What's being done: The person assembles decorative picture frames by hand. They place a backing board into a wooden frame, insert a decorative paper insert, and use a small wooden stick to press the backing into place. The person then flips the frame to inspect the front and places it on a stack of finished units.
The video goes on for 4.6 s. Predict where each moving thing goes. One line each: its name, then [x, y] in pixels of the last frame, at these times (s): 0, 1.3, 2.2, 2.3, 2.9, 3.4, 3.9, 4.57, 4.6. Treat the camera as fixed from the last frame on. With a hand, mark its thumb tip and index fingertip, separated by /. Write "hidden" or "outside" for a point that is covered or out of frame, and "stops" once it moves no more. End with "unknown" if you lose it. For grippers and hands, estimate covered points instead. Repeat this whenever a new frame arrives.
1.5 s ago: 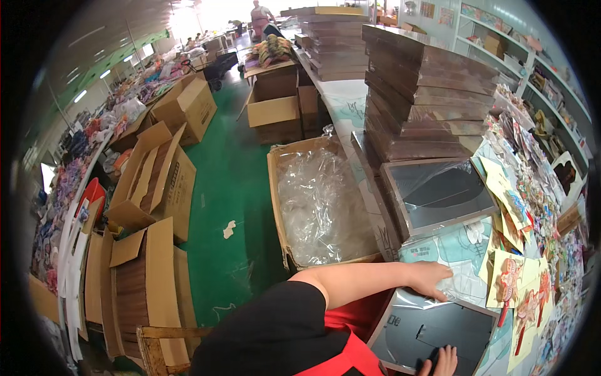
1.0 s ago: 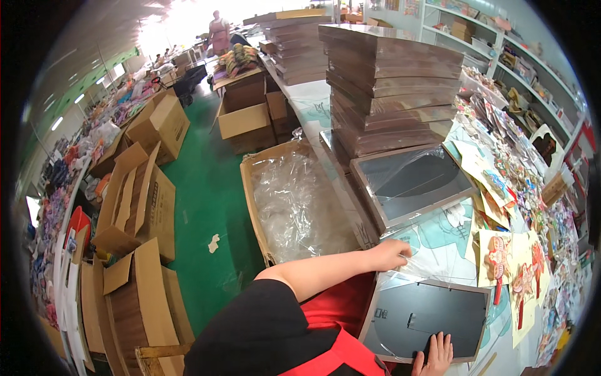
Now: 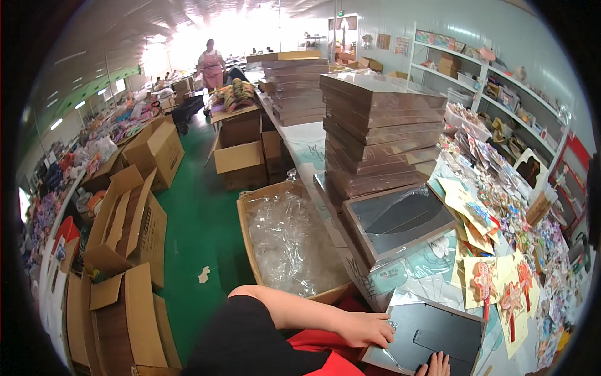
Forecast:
brown wooden picture frame: [425, 338] [430, 333] [426, 333] [425, 333] [423, 334] [418, 336] [440, 326] [477, 324] [477, 321]
black backing board with stand: [427, 339] [430, 333] [425, 334] [425, 334] [423, 335] [418, 336] [450, 330] hidden hidden
clear plastic wrap: [394, 324] [390, 323] [384, 313] [384, 311] [377, 312] [389, 299] [435, 274] [492, 273] [491, 271]
left hand: [362, 356]/[389, 346] [368, 355]/[372, 350] [359, 345]/[358, 342] [357, 344]/[357, 341] [342, 345]/[349, 344] [361, 343]/[370, 336] [407, 355]/[424, 332] [477, 317]/[478, 274] [478, 314]/[478, 271]
right hand: [427, 364]/[435, 353] [415, 364]/[437, 350] [410, 365]/[438, 350] unknown

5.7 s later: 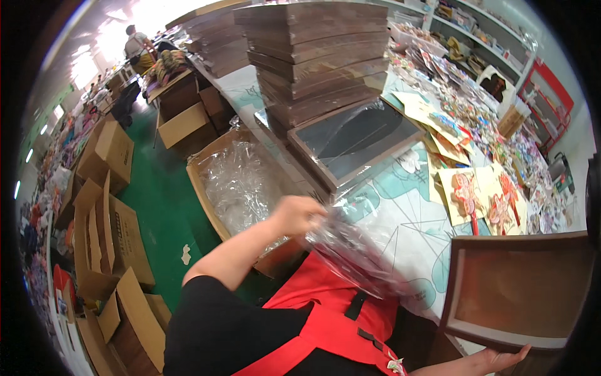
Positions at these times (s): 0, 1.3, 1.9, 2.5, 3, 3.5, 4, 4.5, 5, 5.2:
brown wooden picture frame: [516, 291] [438, 252] [441, 252] [437, 249] [438, 247] [436, 248] [441, 250] stops
clear plastic wrap: [355, 252] [271, 197] [302, 202] hidden hidden hidden hidden hidden hidden hidden
flat wooden stick: [485, 306] [485, 306] [487, 300] [473, 268] [413, 254] [408, 257] [456, 302] [447, 301] [463, 325] [485, 313]
left hand: [317, 219]/[323, 213] [282, 216]/[281, 214] [374, 235]/[383, 234] [387, 236]/[400, 225] [390, 253]/[403, 236] [392, 251]/[396, 240] [416, 287]/[433, 273] [431, 303]/[442, 290] [427, 300]/[438, 295] [422, 296]/[434, 295]
right hand: [532, 341]/[537, 329] [473, 301]/[478, 298] [473, 308]/[474, 310] [475, 287]/[476, 285] [423, 267]/[427, 272] [420, 275]/[425, 278] [461, 313]/[463, 317] [453, 308]/[457, 315] [463, 319]/[467, 321] [474, 318]/[476, 317]

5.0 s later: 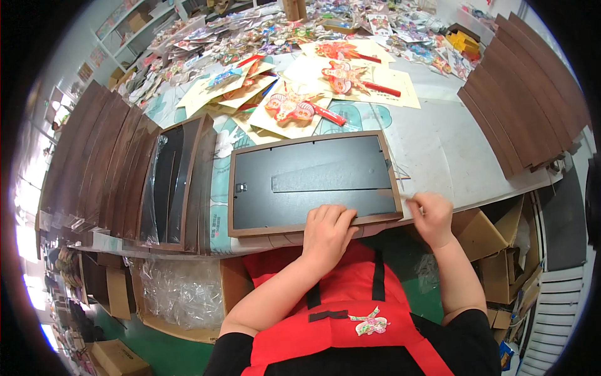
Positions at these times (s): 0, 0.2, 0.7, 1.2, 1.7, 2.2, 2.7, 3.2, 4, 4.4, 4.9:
brown wooden picture frame: [313, 183] [314, 182] [313, 199] [323, 206] [318, 207] [327, 196] [330, 193] [328, 193] [327, 192] [311, 199] [290, 200]
black backing board with stand: [313, 183] [314, 182] [313, 199] [321, 214] [317, 213] [324, 199] [322, 196] [328, 193] [327, 192] [311, 199] [290, 200]
flat wooden stick: [416, 204] [428, 165] [418, 150] [269, 173] [258, 170] [305, 171] [306, 164] [325, 172] [352, 165] [422, 164] [376, 186]
left hand: [353, 227]/[354, 215] [345, 229]/[351, 219] [327, 257]/[332, 252] [246, 174]/[247, 166] [247, 175]/[250, 167] [249, 198]/[247, 177] [254, 199]/[251, 184] [252, 197]/[249, 182] [249, 199]/[246, 184] [227, 172]/[216, 158] [261, 220]/[243, 200]
right hand: [410, 200]/[416, 197] [423, 181]/[425, 177] [419, 164]/[424, 157] [297, 181]/[285, 169] [275, 171]/[271, 164] [328, 183]/[322, 170] [328, 182]/[320, 164] [347, 186]/[339, 172] [366, 174]/[363, 165] [419, 180]/[419, 176] [376, 202]/[372, 202]

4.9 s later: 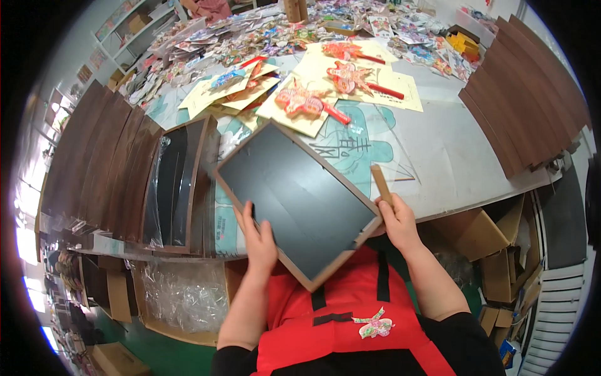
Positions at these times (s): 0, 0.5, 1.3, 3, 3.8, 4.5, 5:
brown wooden picture frame: [297, 202] [286, 187] [285, 187] [281, 183] [276, 183] [282, 184] [284, 186]
black backing board with stand: [297, 202] [286, 187] [283, 187] [281, 183] [276, 183] [282, 184] [284, 186]
flat wooden stick: [382, 186] [372, 191] [319, 194] [335, 193] [321, 193] [319, 194] [318, 198]
left hand: [267, 223]/[248, 202] [335, 248]/[324, 212] [337, 247]/[324, 225] [336, 245]/[319, 217] [339, 243]/[321, 224] [337, 242]/[320, 223] [333, 243]/[322, 225]
right hand: [382, 202]/[377, 203] [363, 194]/[357, 195] [317, 207]/[327, 210] [333, 210]/[334, 207] [325, 208]/[334, 208] [321, 217]/[334, 214] [322, 219]/[331, 215]

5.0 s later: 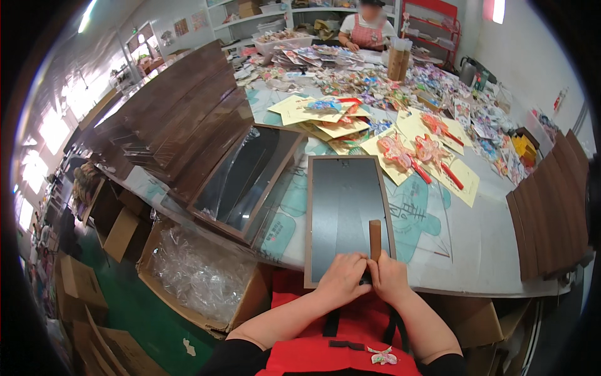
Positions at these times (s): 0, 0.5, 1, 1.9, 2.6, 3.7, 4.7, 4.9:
brown wooden picture frame: [348, 221] [354, 224] [357, 226] [370, 240] stops
black backing board with stand: [348, 221] [347, 223] [351, 225] [363, 243] [357, 246] [356, 244] [365, 236] [365, 238]
flat wooden stick: [376, 243] [436, 230] [438, 243] stops
left hand: [367, 284]/[366, 266] [372, 289]/[370, 273] [373, 291]/[376, 284] [326, 249]/[318, 233] [347, 186]/[337, 178] [334, 193]/[326, 192] [358, 263]/[352, 231] [362, 245]/[349, 225]
right hand: [368, 261]/[376, 260] [417, 247]/[416, 253] [412, 250]/[415, 244] [403, 241]/[410, 244] [402, 208]/[405, 215] [402, 207]/[406, 213] [414, 204]/[413, 209] [413, 203]/[413, 208]

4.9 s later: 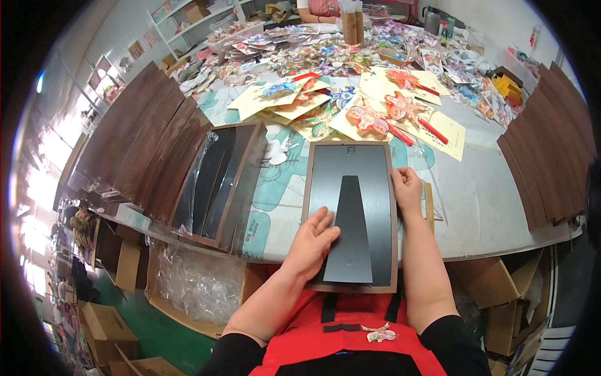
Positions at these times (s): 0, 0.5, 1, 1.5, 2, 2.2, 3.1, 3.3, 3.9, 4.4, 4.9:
brown wooden picture frame: [349, 216] [355, 217] [352, 215] [351, 215] [355, 216] [354, 218] [352, 238] stops
black backing board with stand: [349, 216] [264, 161] [259, 180] [242, 184] stops
paper insert with red kite and tassel: [366, 120] [366, 120] [366, 120] [366, 120] [366, 117] [365, 92] [218, 208] [280, 185] [308, 190] [317, 172] [297, 195]
left hand: [338, 229]/[325, 209] [231, 213]/[232, 171] [254, 194]/[253, 177] [307, 136]/[310, 130] [347, 120]/[349, 124] [347, 99]/[341, 90] [148, 166]/[169, 119] [158, 171]/[150, 141] [286, 255]/[284, 247] [222, 271]/[204, 253] [255, 243]/[256, 227]
right hand: [393, 169]/[394, 174] [389, 173]/[391, 177] [389, 174]/[390, 177] [390, 173]/[391, 177] [388, 174]/[388, 178] [387, 174]/[387, 177] [329, 232]/[317, 201] [341, 228]/[332, 207] [349, 231]/[344, 213] [359, 225]/[356, 203] [351, 242]/[347, 218]

